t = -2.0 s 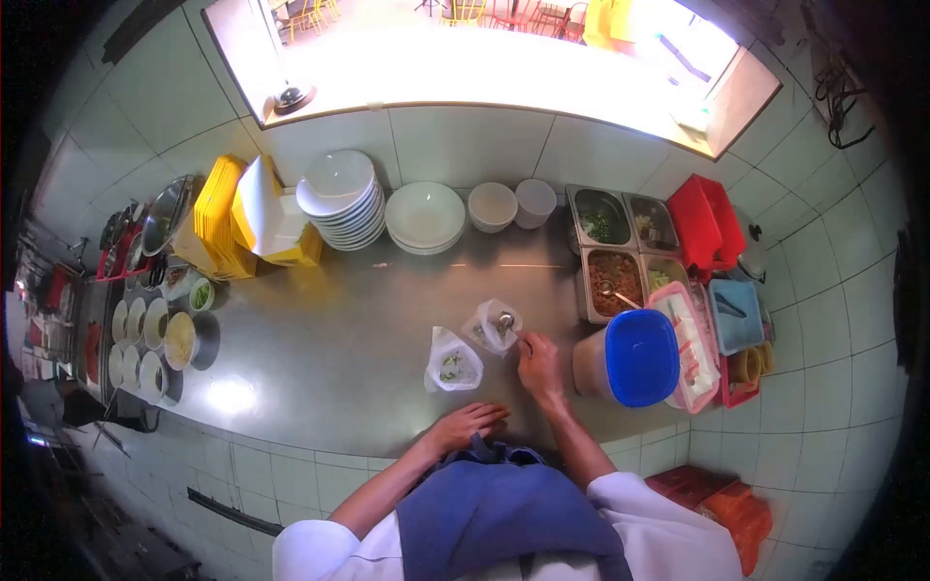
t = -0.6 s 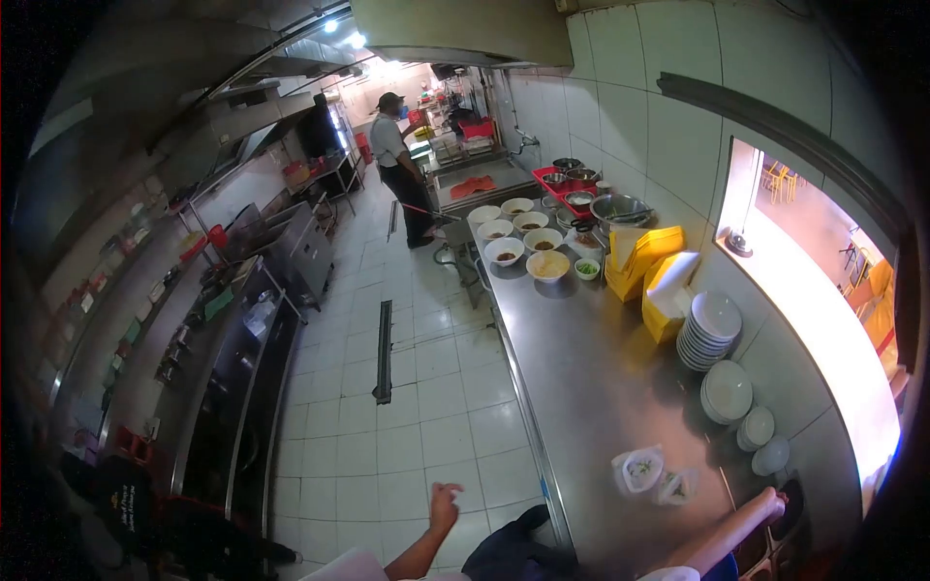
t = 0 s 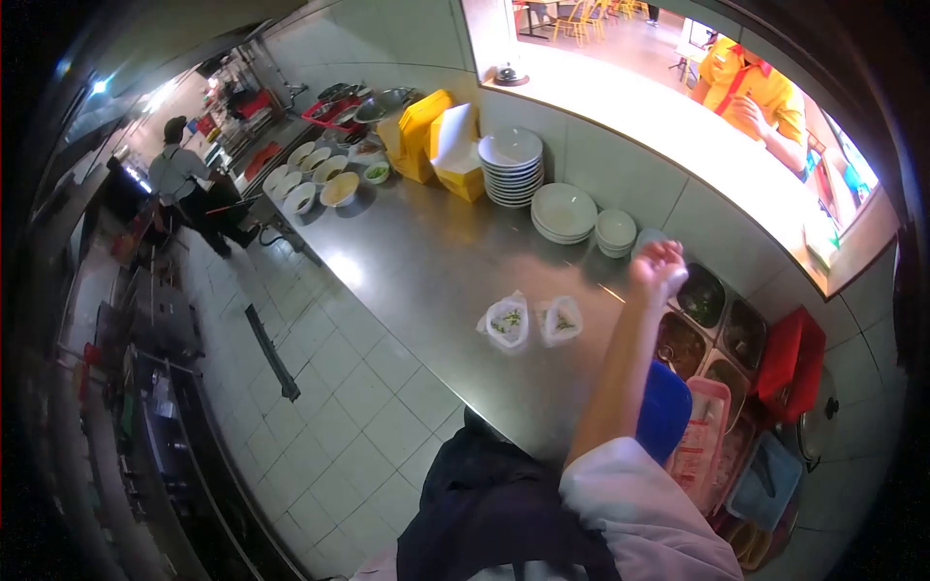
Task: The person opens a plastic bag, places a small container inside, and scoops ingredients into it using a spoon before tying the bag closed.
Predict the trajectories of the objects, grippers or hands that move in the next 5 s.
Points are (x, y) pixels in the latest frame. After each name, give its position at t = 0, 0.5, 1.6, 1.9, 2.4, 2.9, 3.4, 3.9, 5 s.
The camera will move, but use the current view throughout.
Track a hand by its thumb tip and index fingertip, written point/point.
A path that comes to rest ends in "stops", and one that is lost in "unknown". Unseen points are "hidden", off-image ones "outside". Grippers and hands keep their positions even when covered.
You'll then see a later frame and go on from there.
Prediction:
small clear plastic bag with chopped greens: (506, 322) (506, 322) (284, 292) (258, 235) (262, 192) (279, 156) (295, 146) (294, 149) (300, 153)
small clear plastic bag with chopped greens: (559, 320) hidden (294, 268) (260, 221) (277, 182) (306, 152) (323, 143) (320, 142) (313, 148)
small steel seasoning spoon: hidden hidden hidden (318, 110) (330, 109) (336, 115) (313, 121) (329, 107) (331, 115)
left hand: (416, 532)/(418, 532) (410, 362)/(416, 360) (278, 285)/(277, 278) (252, 232)/(251, 228) (262, 188)/(263, 184) (282, 145)/(285, 141) (295, 134)/(298, 131) (292, 137)/(295, 134) (294, 141)/(296, 141)
right hand: (670, 246)/(677, 243) (525, 328)/(555, 289) (284, 284)/(271, 258) (287, 164)/(294, 151) (336, 114)/(339, 111) (341, 118)/(345, 119) (316, 128)/(319, 125) (331, 115)/(332, 112) (287, 147)/(285, 145)

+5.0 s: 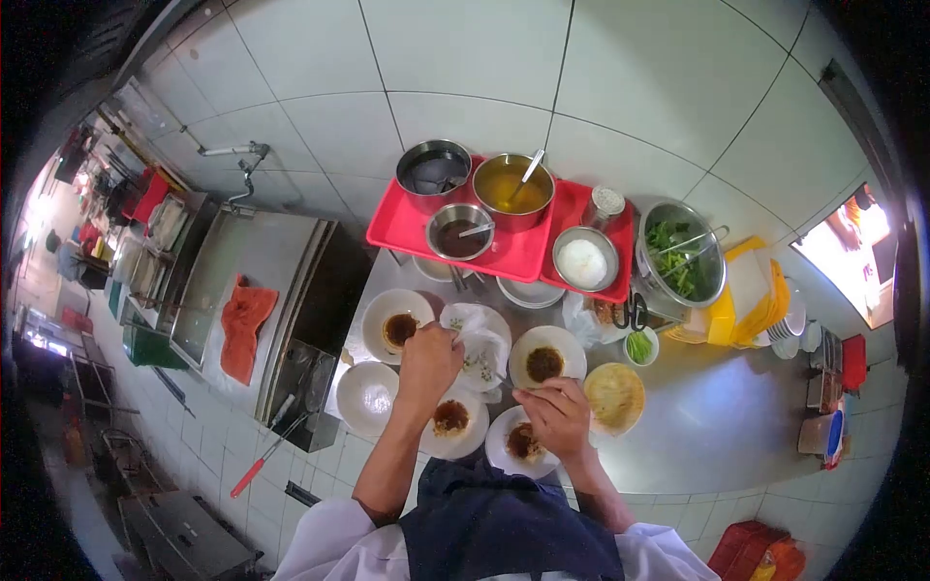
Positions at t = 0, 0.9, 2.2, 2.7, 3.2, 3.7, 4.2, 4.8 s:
small clear plastic bag with chopped greens: (481, 363) (395, 404) (423, 370) (418, 372) (404, 376) (401, 367) (397, 392) (377, 411)
small clear plastic bag with chopped greens: (464, 324) (380, 350) (425, 319) (407, 320) (383, 335) (374, 330) (377, 341) (359, 362)
small steel sauce spoon: (474, 231) (474, 232) (453, 320) (484, 235) (477, 243) (438, 361) (465, 245) (465, 245)
left hand: (461, 345)/(454, 338) (371, 393)/(368, 380) (402, 363)/(404, 345) (398, 364)/(398, 346) (382, 367)/(377, 355) (378, 361)/(372, 351) (372, 386)/(367, 373) (352, 409)/(347, 394)
right hand: (528, 399)/(523, 395) (490, 228)/(494, 220) (467, 336)/(462, 322) (501, 239)/(503, 233) (503, 242)/(498, 244) (459, 377)/(456, 370) (464, 188)/(473, 185) (596, 167)/(599, 165)

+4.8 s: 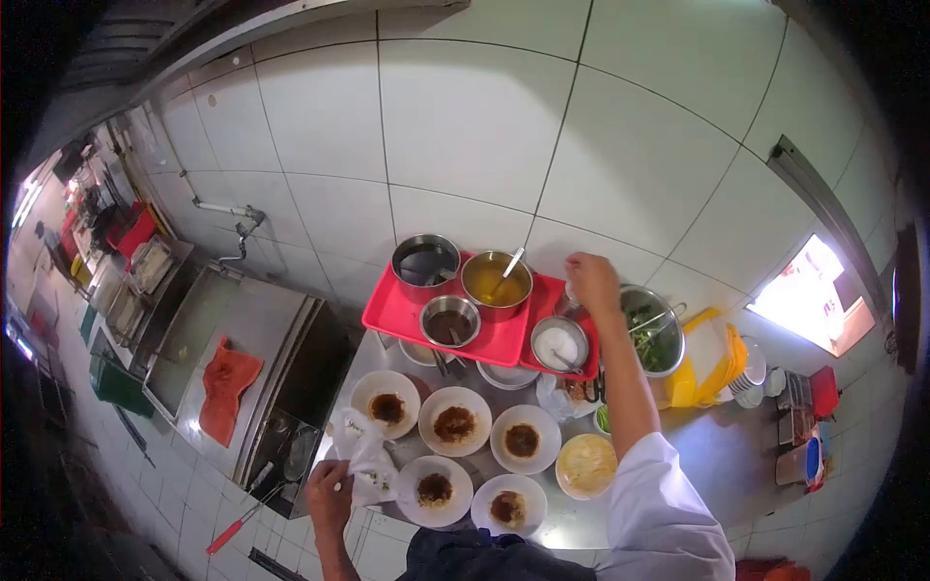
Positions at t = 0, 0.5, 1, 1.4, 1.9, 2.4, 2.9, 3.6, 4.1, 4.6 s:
small clear plastic bag with chopped greens: (373, 479) (417, 483) (402, 487) (404, 485) (405, 483) (429, 487) (435, 454) (442, 454) stops
small clear plastic bag with chopped greens: (356, 434) (410, 436) (391, 439) (394, 438) (397, 435) (429, 437) (438, 404) (445, 405) (431, 414) (423, 409)
long-handled steel spoon: (510, 269) (508, 272) (533, 238) (531, 246) (529, 254) (538, 296) (481, 382) (495, 404) (480, 414) (477, 443)
left hand: (349, 477)/(345, 463) (384, 477)/(388, 465) (373, 484)/(375, 470) (376, 481)/(380, 468) (377, 478)/(380, 465) (403, 475)/(408, 463) (418, 440)/(422, 426) (426, 443)/(428, 430) (425, 439)/(419, 430) (418, 434)/(411, 426)
right hand: (569, 264)/(572, 262) (504, 253)/(513, 248) (538, 236)/(535, 232) (544, 246)/(539, 243) (543, 256)/(539, 248) (567, 304)/(571, 319) (529, 393)/(538, 391) (518, 424)/(528, 420) (532, 425)/(538, 426) (525, 461)/(537, 457)

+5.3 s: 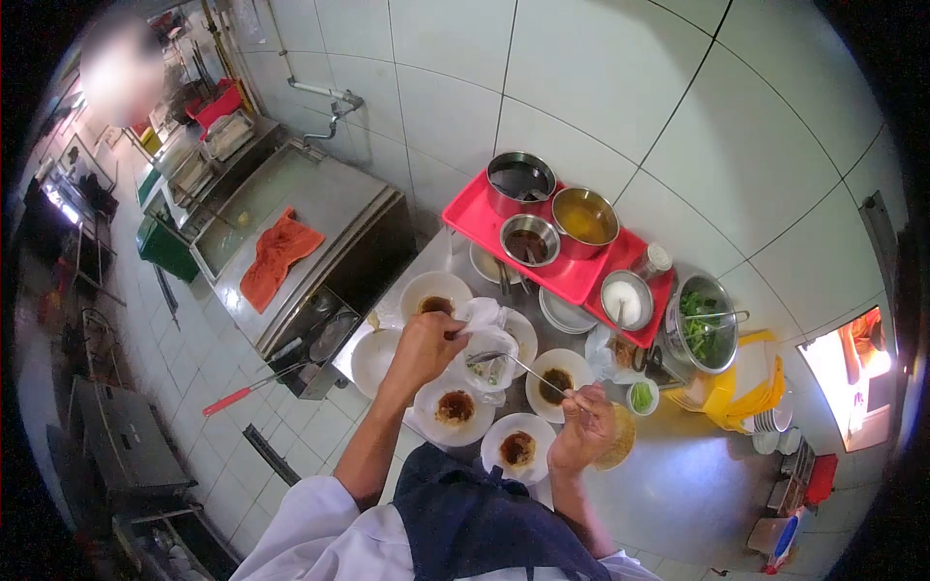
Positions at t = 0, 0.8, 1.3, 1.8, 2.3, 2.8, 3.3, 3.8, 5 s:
small clear plastic bag with chopped greens: (488, 362) (489, 363) (489, 363) (448, 356) (418, 401) (437, 397) (535, 464) (660, 512) (658, 497)
small clear plastic bag with chopped greens: (481, 314) (483, 315) (485, 315) (435, 311) (408, 347) (433, 337) (546, 397) (675, 480) (679, 472)
steel seasoning shaker: (654, 261) (654, 261) (654, 261) (654, 261) (654, 261) (664, 252) (769, 362) (712, 515) (699, 512)
long-handled steel spoon: (523, 366) (524, 367) (524, 368) (618, 259) (595, 240) (595, 240) hidden hidden hidden
left hand: (466, 339)/(461, 327) (470, 340)/(465, 329) (469, 340)/(464, 329) (427, 342)/(421, 332) (390, 389)/(394, 374) (409, 375)/(408, 371) (525, 443)/(532, 433) (674, 503)/(681, 498) (656, 509)/(649, 495)
right hand: (562, 399)/(574, 399) (561, 399)/(573, 396) (561, 398)/(574, 398) (653, 290)/(655, 296) (624, 270)/(641, 232) (644, 268)/(689, 249) (765, 385)/(807, 361) (709, 522)/(735, 510) (695, 515)/(710, 510)

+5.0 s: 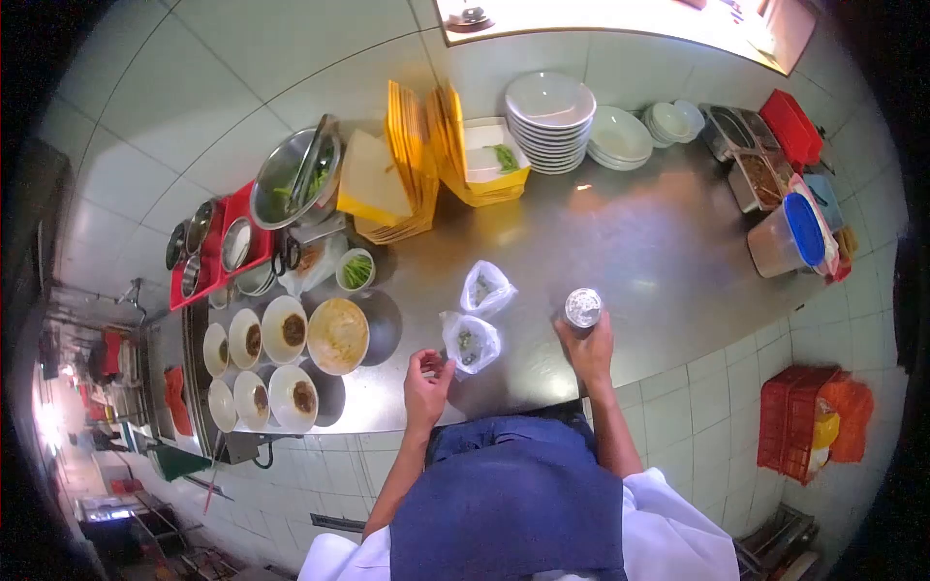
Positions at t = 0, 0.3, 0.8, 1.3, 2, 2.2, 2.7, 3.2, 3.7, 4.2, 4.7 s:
small clear plastic bag with chopped greens: (471, 343) (471, 343) (461, 335) (457, 344) (450, 349) (453, 347) (459, 357) (466, 354) (451, 360) (455, 364) (448, 361)
steel seasoning shaker: (583, 311) (529, 339) (490, 359) (500, 357) (486, 358) (486, 360) (485, 359) (484, 358) (480, 348) (471, 355) (483, 359)
left hand: (453, 364)/(436, 353) (447, 359)/(430, 346) (451, 354)/(445, 347) (461, 361)/(457, 358) (464, 379)/(464, 358) (466, 378)/(466, 350) (476, 379)/(472, 346) (474, 372)/(467, 348) (478, 379)/(458, 338) (475, 379)/(453, 348) (476, 382)/(457, 349)
right hand: (558, 325)/(586, 299) (522, 365)/(533, 328) (489, 384)/(504, 334) (491, 380)/(499, 349) (483, 381)/(496, 348) (485, 381)/(498, 344) (482, 378)/(486, 337) (464, 374)/(468, 318) (529, 249)/(558, 171) (484, 369)/(479, 325) (473, 398)/(476, 347)

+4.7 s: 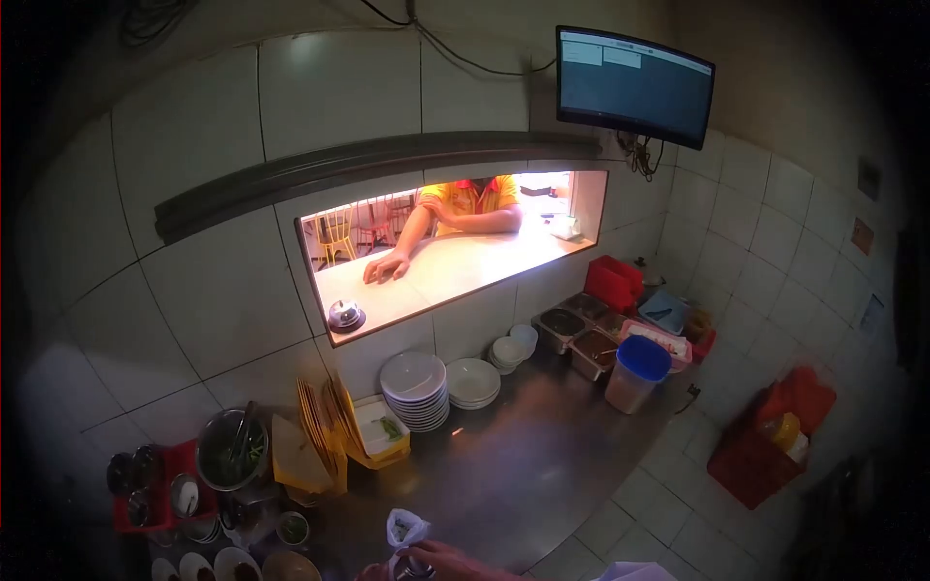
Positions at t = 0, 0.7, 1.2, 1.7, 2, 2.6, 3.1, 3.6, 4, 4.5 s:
small clear plastic bag with chopped greens: (378, 570) (366, 566) stops
small clear plastic bag with chopped greens: (405, 529) (405, 529) (405, 529) (405, 529) (398, 527) (397, 539) (390, 537) (390, 535) (390, 539) (398, 546)
steel seasoning shaker: (414, 568) (409, 562) (416, 540) (422, 505) (419, 509) (416, 523) (405, 529) (405, 532) stops
left hand: outside/(392, 568) outside/(377, 569) outside/(367, 569) (376, 542)/(361, 530) (393, 532)/(378, 524) (392, 538)/(382, 525) (386, 542)/(374, 528) (390, 548)/(380, 530) (408, 560)/(378, 525) (416, 559)/(392, 527)
right hand: outside/(403, 555) (421, 566)/(415, 543) (437, 531)/(421, 526) (438, 499)/(433, 490) (428, 505)/(428, 492) (424, 519)/(424, 505) (415, 533)/(413, 509) (414, 538)/(406, 510) (412, 538)/(406, 508) (405, 526)/(402, 483)

